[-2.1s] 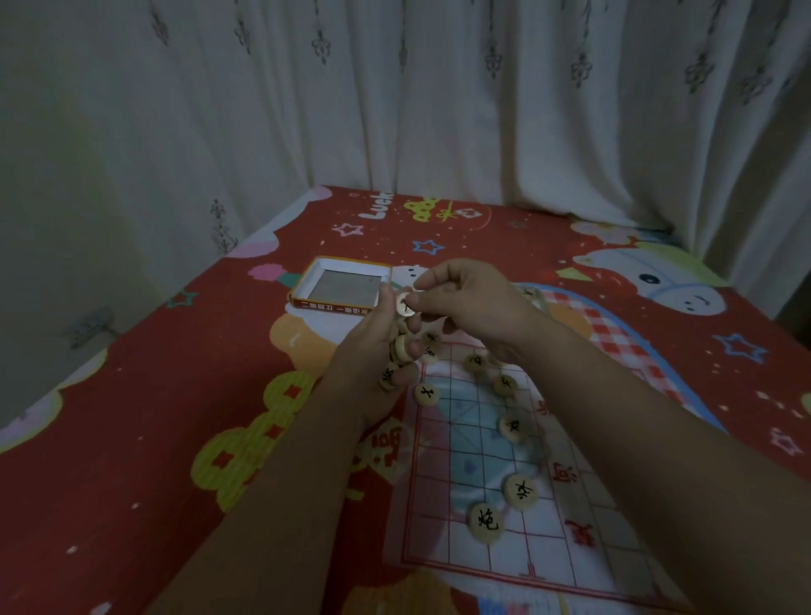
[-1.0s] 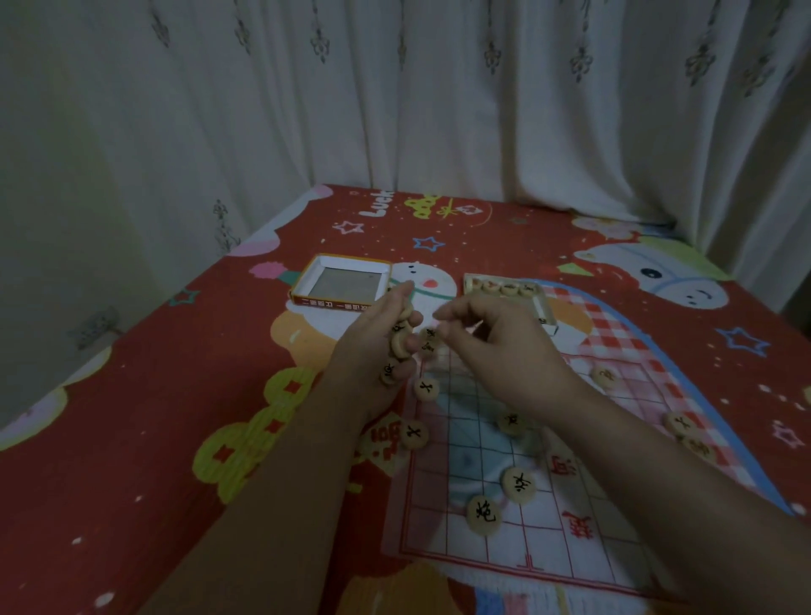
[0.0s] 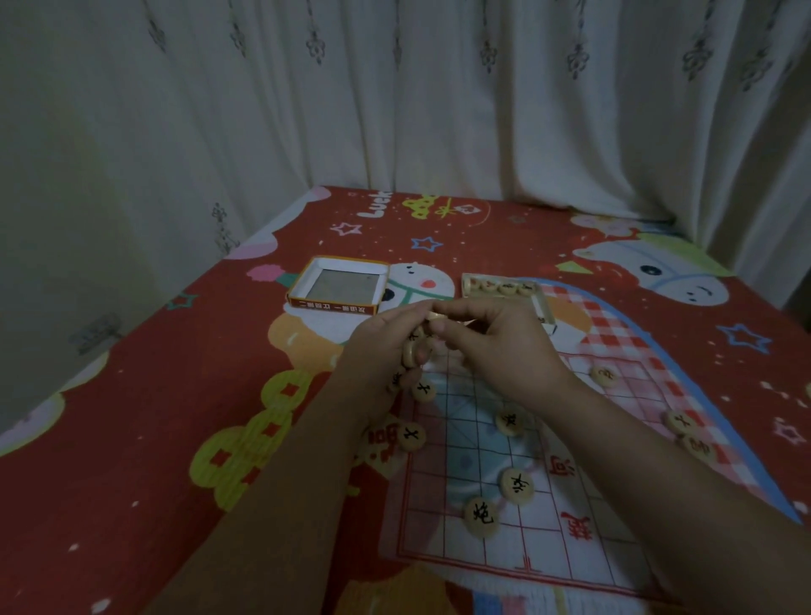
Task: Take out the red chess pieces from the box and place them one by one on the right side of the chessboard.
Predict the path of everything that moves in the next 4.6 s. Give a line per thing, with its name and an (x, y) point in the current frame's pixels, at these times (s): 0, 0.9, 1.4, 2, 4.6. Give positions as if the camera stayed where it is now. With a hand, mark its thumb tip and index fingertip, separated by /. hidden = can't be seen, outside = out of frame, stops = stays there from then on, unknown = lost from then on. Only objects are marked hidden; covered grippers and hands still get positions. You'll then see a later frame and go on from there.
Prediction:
round wooden chess piece, red 兵: (436, 320) (606, 407) (620, 497) stops
round wooden chess piece, black 卒: hidden (418, 315) (426, 323) (480, 332) hidden
left hand: (429, 309)/(449, 311) (415, 303)/(430, 286) (419, 298)/(445, 298) (479, 339)/(494, 317) unknown
right hand: (437, 319)/(426, 305) (627, 426)/(634, 423) (630, 486)/(634, 490) (487, 355)/(478, 315) unknown

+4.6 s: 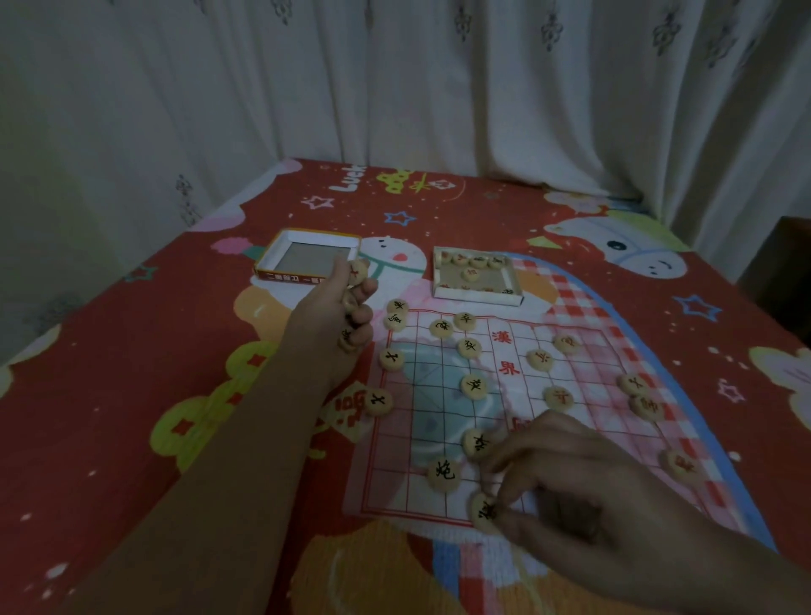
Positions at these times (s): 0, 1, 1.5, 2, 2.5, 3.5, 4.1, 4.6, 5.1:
round wooden chess piece, red 士: hidden (445, 294) (568, 310) (678, 380) (662, 429) hidden (665, 432) stops
round wooden chess piece, red 兵: hidden hidden (391, 289) (426, 289) (483, 301) (532, 336) (623, 338) (611, 489) (603, 522)

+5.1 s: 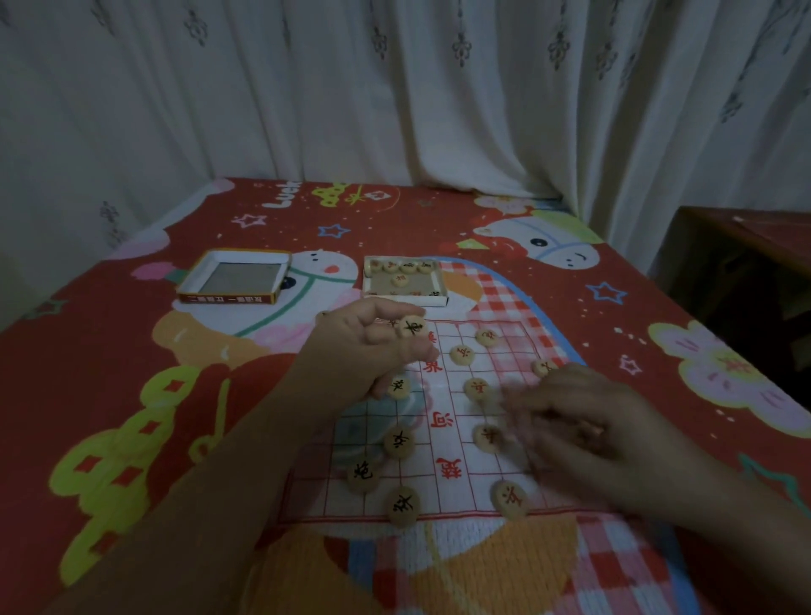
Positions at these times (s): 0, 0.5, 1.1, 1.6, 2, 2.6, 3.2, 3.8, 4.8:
round wooden chess piece, black 車: (412, 327) (424, 334) (529, 317) (392, 308) (293, 467) (277, 508) stops
round wooden chess piece, black 象: hidden hidden hidden hidden hidden hidden (271, 348) (312, 346) (361, 311)
left hand: (425, 339)/(422, 315) (431, 352)/(436, 302) (360, 286)/(381, 286) (243, 274)/(259, 274) (230, 288)/(256, 288) (233, 284)/(264, 287) (240, 281)/(271, 282) (252, 250)/(331, 262) (342, 304)/(348, 310)
right hand: (515, 435)/(490, 416) (436, 329)/(440, 317) (537, 311)/(546, 320) (402, 297)/(401, 305) (282, 445)/(281, 443) (260, 490)/(264, 487) (285, 403)/(279, 406) (301, 351)/(292, 330) (353, 324)/(358, 305)

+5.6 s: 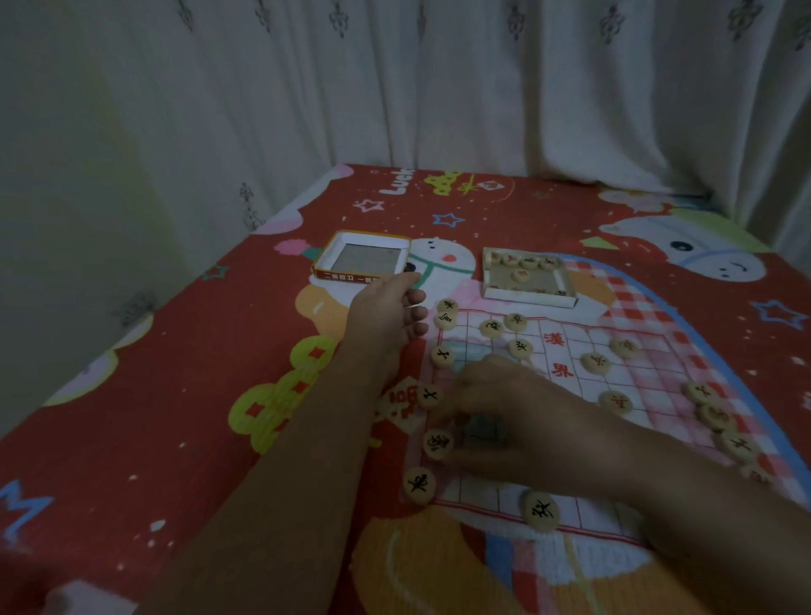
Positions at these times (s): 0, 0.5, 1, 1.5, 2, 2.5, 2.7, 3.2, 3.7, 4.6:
round wooden chess piece, black 象: (438, 444) (434, 444) (436, 415) (431, 422) stops
round wooden chess piece, red 相: (521, 274) (521, 274) (521, 274) (521, 274) (521, 274) (514, 275) (546, 263) (709, 345) (690, 364) (689, 372)
left hand: (419, 278)/(420, 281) (419, 279)/(420, 282) (420, 278)/(420, 282) (418, 277)/(419, 281) (424, 273)/(422, 283) (415, 269)/(421, 272) (421, 273)/(427, 282) (423, 278)/(434, 283) (432, 292)/(440, 293) (432, 293)/(442, 296)
right hand: (442, 452)/(424, 418) (439, 455)/(423, 425) (438, 425)/(433, 403) (454, 399)/(439, 383) (536, 268)/(541, 271) (514, 272)/(511, 270) (541, 258)/(555, 256) (707, 346)/(719, 347) (686, 366)/(695, 360) (708, 365)/(694, 360)

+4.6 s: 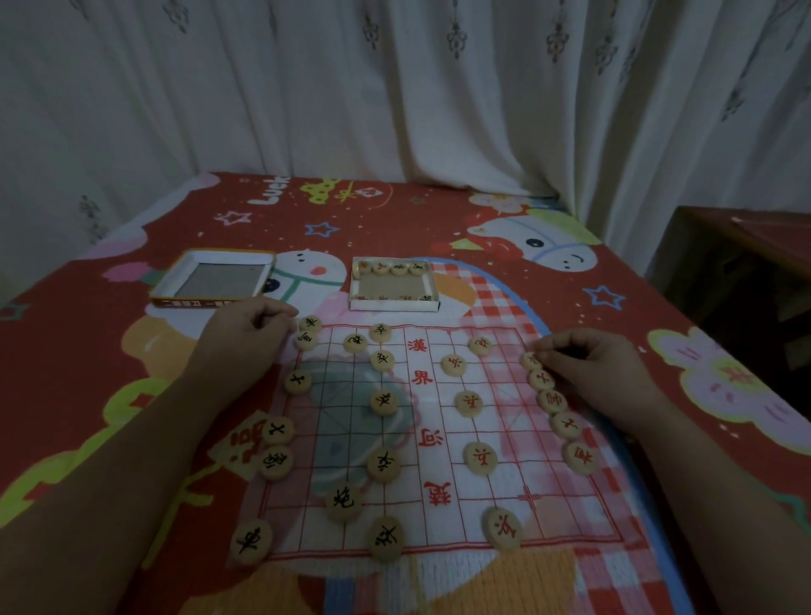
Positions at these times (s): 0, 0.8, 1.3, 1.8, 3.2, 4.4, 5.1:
round wooden chess piece, red 車: hidden hidden hidden hidden (363, 276) (516, 328) (516, 328)
right hand: (546, 353)/(535, 350) (370, 274)/(352, 256) (401, 268)/(394, 258) (364, 277)/(369, 282) (356, 273)/(371, 288) (518, 328)/(529, 325) (520, 347)/(538, 342)

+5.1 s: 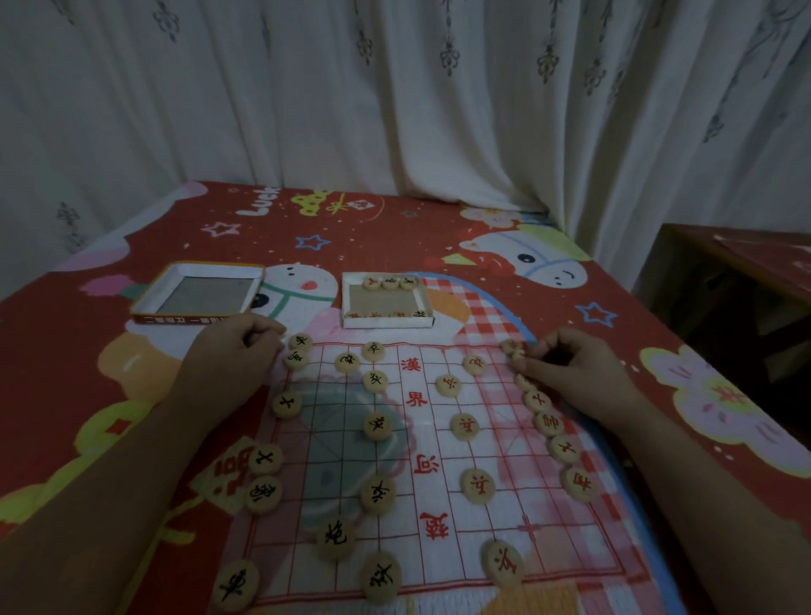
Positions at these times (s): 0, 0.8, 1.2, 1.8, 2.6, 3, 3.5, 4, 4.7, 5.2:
round wooden chess piece, red 車: hidden hidden hidden hidden (359, 302) (351, 299) (310, 418) (547, 349) (626, 565) (618, 552)
round wooden chess piece, red 馬: hidden hidden hidden hidden hidden hidden (325, 401) hidden hidden (649, 530)
right hand: (515, 367)/(533, 362) (443, 293)/(435, 283) (383, 295)/(364, 292) (354, 317)/(350, 301) (355, 305)/(368, 307) (345, 304)/(356, 306) (301, 443)/(302, 417) (535, 356)/(560, 363) (623, 601)/(618, 560) (648, 543)/(613, 508)

